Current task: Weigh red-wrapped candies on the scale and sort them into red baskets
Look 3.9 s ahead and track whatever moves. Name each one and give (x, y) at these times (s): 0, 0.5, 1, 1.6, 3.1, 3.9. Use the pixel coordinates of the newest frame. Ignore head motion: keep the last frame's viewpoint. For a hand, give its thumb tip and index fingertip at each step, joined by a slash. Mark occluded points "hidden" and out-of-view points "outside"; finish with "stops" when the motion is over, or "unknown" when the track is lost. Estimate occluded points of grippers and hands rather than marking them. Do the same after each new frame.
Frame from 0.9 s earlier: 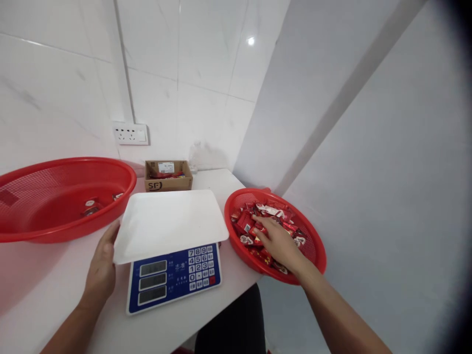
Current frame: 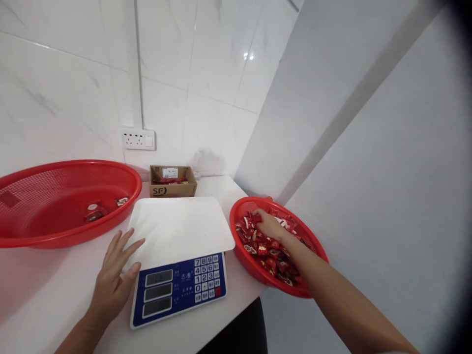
red candy packet with gold and white pattern: hidden hidden hidden (236, 203) (175, 224) (175, 224)
right hand: (261, 224)/(251, 215) (248, 229)/(244, 224) (237, 228)/(237, 223) (244, 199)/(241, 191) (257, 212)/(255, 213) (195, 207)/(194, 207)

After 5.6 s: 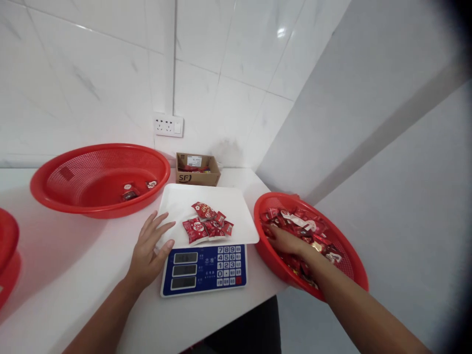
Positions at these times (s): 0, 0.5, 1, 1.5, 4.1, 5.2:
small orange-red candy with yellow lettering: hidden hidden (274, 208) hidden (225, 213) (225, 213)

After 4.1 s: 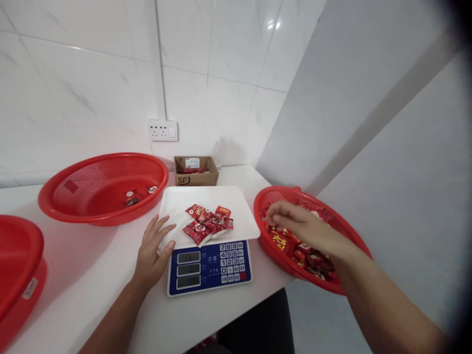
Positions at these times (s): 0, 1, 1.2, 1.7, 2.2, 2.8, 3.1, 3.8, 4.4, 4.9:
long red candy with gold lettering: hidden hidden hidden hidden hidden hidden hidden (261, 206) (236, 217) (238, 216)
right hand: (271, 228)/(266, 230) (271, 224)/(277, 228) (272, 219)/(280, 225) (259, 226)/(259, 222) (282, 226)/(277, 226) (282, 222)/(278, 221) (275, 228)/(276, 225) (268, 197)/(261, 193) (233, 222)/(228, 211) (261, 259)/(256, 269)

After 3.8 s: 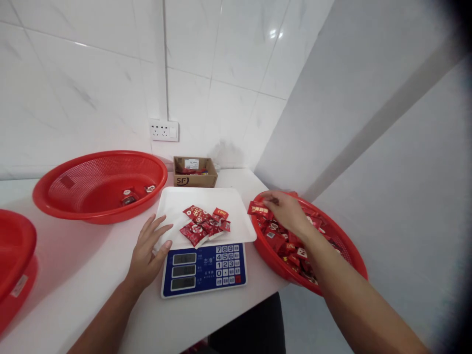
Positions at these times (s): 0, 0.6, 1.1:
long red candy with gold lettering: (259, 209) (234, 219) (236, 218)
left hand: (168, 240)/(172, 226) (167, 240)/(171, 226) (164, 236)/(156, 252)
right hand: (266, 201)/(259, 197) (231, 224)/(227, 213) (257, 262)/(252, 272)

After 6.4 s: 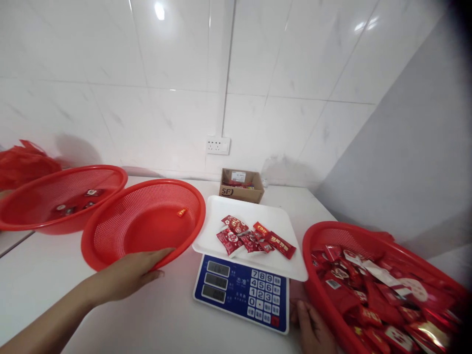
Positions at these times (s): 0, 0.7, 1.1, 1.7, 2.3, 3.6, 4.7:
red perforated plastic basket: (145, 224) (164, 197) stops
red candy packet with gold and white pattern: (233, 224) (233, 224) (240, 227) (214, 219) (174, 206) stops
red candy packet with white oval logo: (229, 240) (229, 240) (233, 239) (234, 228) (188, 196) hidden hidden
dark red candy packet: (249, 241) (249, 241) (249, 241) (249, 241) (249, 241) (184, 205) (188, 211)
small dark red candy: (264, 246) (264, 246) (264, 246) (264, 246) (264, 246) (192, 197) (194, 198)
small orange-red candy with yellow lettering: (260, 229) (260, 229) (260, 229) (260, 229) (260, 229) (260, 229) (260, 219)
long red candy with gold lettering: (280, 244) (280, 244) (280, 244) (280, 244) (280, 244) (280, 244) (257, 223)
left hand: (161, 271)/(175, 249) (193, 216)/(203, 200) (240, 255)/(240, 221) (233, 238)/(236, 224) (224, 213)/(225, 196) (198, 192)/(193, 192) (261, 227)/(263, 223)

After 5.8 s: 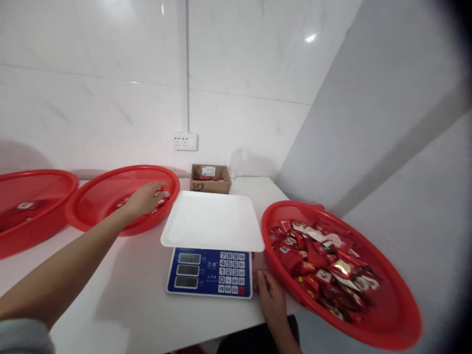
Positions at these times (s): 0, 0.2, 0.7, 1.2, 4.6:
left hand: (169, 192)/(168, 188) (172, 223)/(172, 229) outside outside/(248, 353) unknown
right hand: (258, 272)/(253, 280) (259, 270)/(254, 280) (287, 264)/(277, 255) (291, 255)/(283, 242) (278, 260)/(274, 233)

